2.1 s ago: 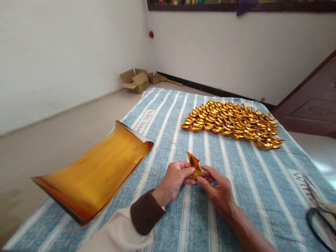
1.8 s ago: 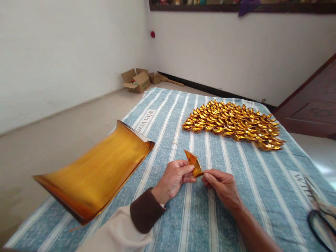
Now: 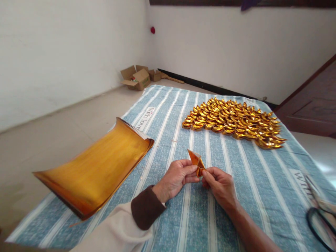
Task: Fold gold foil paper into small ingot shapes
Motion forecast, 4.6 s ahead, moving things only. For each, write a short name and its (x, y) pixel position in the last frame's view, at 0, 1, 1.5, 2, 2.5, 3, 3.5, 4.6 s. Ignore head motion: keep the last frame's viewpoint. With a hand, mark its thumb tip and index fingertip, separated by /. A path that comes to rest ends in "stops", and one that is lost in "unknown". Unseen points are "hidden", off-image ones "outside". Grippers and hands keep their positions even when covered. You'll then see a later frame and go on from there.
small folded gold foil piece: (197, 162) (199, 162) (196, 162) (203, 171) (198, 176) (198, 172) (198, 169) (198, 167)
left hand: (199, 167)/(199, 167) (202, 168)/(201, 168) (199, 167)/(199, 166) (198, 171)/(204, 168) (196, 175)/(201, 177) (198, 176)/(199, 176) (197, 176)/(200, 176) (195, 166)/(196, 163)
right hand: (202, 171)/(202, 179) (202, 170)/(203, 179) (199, 172)/(201, 178) (208, 173)/(204, 168) (203, 180)/(202, 186) (201, 181)/(198, 182) (201, 173)/(200, 179) (200, 170)/(202, 179)

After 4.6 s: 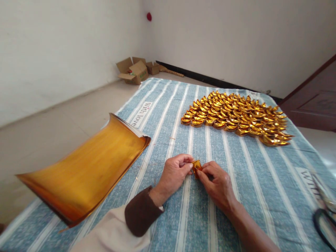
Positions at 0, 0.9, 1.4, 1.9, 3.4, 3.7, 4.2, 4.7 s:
left hand: (194, 166)/(195, 163) (196, 167)/(197, 165) (196, 165)/(195, 164) (198, 166)/(196, 168) (197, 167)/(196, 168) (197, 167)/(200, 167) (197, 167)/(197, 170) (198, 169)/(198, 171)
right hand: (199, 170)/(202, 180) (200, 170)/(203, 180) (198, 173)/(200, 180) (198, 172)/(200, 178) (198, 177)/(200, 163) stops

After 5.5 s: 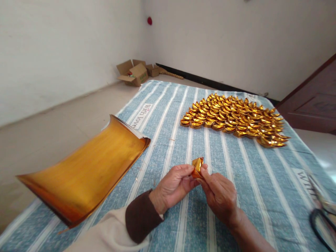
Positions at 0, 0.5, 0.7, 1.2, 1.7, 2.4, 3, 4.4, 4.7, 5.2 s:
small folded gold foil piece: (198, 168) (197, 167) (197, 166) (197, 167) (198, 167) (198, 166) (201, 166) (198, 167) (201, 168) (201, 175)
left hand: (196, 169)/(201, 169) (196, 168)/(199, 169) (196, 168)/(199, 170) (197, 170)/(197, 172) (198, 170)/(200, 171) (194, 166)/(199, 165) (202, 175)/(203, 169) (200, 173)/(203, 172) (199, 170)/(198, 165) (198, 175)/(199, 175)
right hand: (201, 179)/(198, 170) (202, 179)/(198, 171) (201, 179)/(199, 168) (200, 178)/(198, 167) (202, 178)/(198, 175) (207, 174)/(200, 169) (204, 176)/(200, 168) (206, 179)/(200, 174) (211, 177)/(202, 174) (207, 179)/(202, 180)

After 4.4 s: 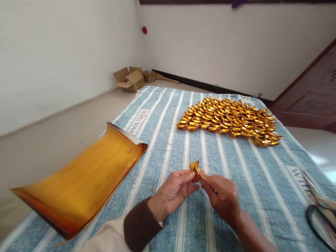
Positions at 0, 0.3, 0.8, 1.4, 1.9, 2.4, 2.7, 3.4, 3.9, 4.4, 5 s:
small folded gold foil piece: (195, 170) (198, 171) (199, 178) (199, 179) (200, 180) (199, 180) (200, 180) (199, 176) (198, 180) (199, 178) (197, 169)
left hand: (197, 176)/(200, 174) (196, 173)/(195, 168) (196, 178)/(197, 178) (196, 178)/(198, 179) (197, 179)/(199, 180) (196, 179)/(199, 181) (196, 180)/(199, 181) (196, 175)/(198, 177) (196, 177)/(194, 170) (197, 177)/(193, 172) (195, 174)/(192, 168)
right hand: (203, 181)/(197, 177) (208, 179)/(200, 177) (205, 182)/(200, 183) (204, 177)/(202, 186) (205, 178)/(204, 188) (205, 179)/(204, 188) (204, 178)/(203, 187) (207, 178)/(200, 178) (207, 181)/(201, 182) (206, 179)/(203, 173) (198, 179)/(195, 183)

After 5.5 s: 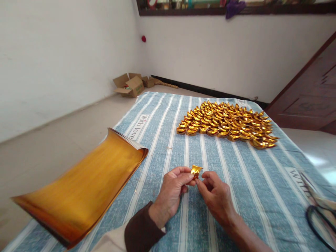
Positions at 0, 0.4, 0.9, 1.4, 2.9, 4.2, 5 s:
small folded gold foil piece: (196, 172) (196, 172) (193, 171) (193, 171) (196, 171) (193, 169) (183, 163)
left hand: (195, 176)/(193, 173) (194, 175)/(193, 172) (193, 173)/(192, 171) (193, 173)/(192, 172) (196, 178)/(194, 176) (192, 173)/(192, 171) (183, 168)/(182, 167)
right hand: (197, 181)/(200, 181) (200, 181)/(197, 186) (200, 181)/(195, 184) (199, 179)/(195, 182) (200, 177)/(197, 182) (195, 174)/(195, 178) (184, 166)/(185, 171)

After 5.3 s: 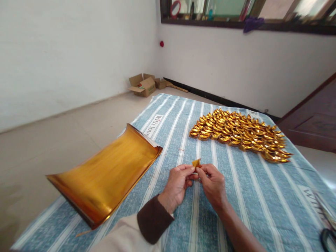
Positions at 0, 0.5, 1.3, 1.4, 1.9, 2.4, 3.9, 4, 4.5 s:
right hand: (198, 168)/(197, 175) (199, 169)/(196, 176) (201, 172)/(197, 176) (200, 172)/(197, 176) (200, 171)/(198, 177) (201, 170)/(198, 175) (200, 174)/(194, 168) (200, 174)/(194, 169) (200, 174)/(197, 171)

